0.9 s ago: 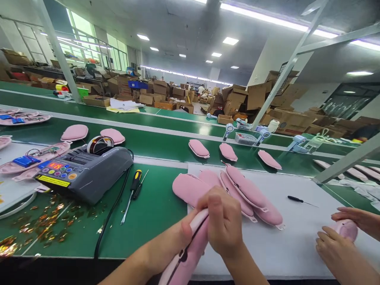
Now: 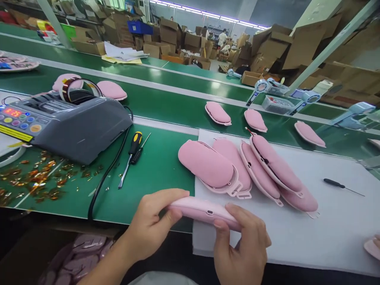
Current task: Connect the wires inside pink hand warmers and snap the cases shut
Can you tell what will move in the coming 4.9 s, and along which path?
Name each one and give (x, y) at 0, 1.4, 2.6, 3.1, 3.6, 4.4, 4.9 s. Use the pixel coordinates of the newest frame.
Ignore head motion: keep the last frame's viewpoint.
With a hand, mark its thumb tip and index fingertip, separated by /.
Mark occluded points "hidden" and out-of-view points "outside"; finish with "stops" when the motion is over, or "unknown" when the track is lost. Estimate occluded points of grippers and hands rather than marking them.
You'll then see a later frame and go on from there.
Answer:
pink hand warmer: (205, 212) (203, 211) (201, 118) (188, 115) (196, 112) stops
pink hand warmer: (218, 113) (218, 113) (218, 113) (227, 113) (201, 124) (180, 220) (181, 212)
left hand: (182, 205)/(191, 194) (188, 211)/(192, 200) (170, 92)/(179, 95) (201, 92)/(200, 91) (186, 57)/(223, 94) (124, 187)/(166, 177) (153, 185)/(174, 185)
right hand: (219, 219)/(227, 208) (219, 223)/(223, 206) (252, 92)/(246, 99) (222, 106)/(225, 106) (198, 118)/(217, 101) unknown

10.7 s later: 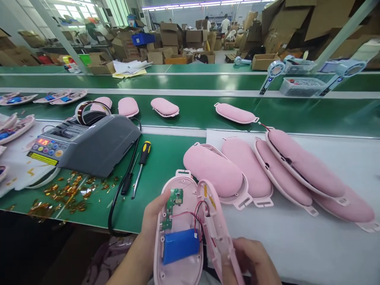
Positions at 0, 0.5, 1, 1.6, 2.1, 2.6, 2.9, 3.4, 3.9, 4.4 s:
pink hand warmer: (195, 234) (198, 229) (194, 228) (195, 234) (198, 229) (199, 228) (197, 233) (199, 231) (198, 232) (198, 247)
left hand: (174, 189)/(196, 187) (187, 188)/(189, 169) (180, 201)/(179, 166) (184, 201)/(185, 167) (182, 197)/(187, 168) (184, 196)/(188, 169) (185, 198)/(188, 173) (188, 201)/(186, 173) (186, 202)/(186, 173) (193, 235)/(191, 178)

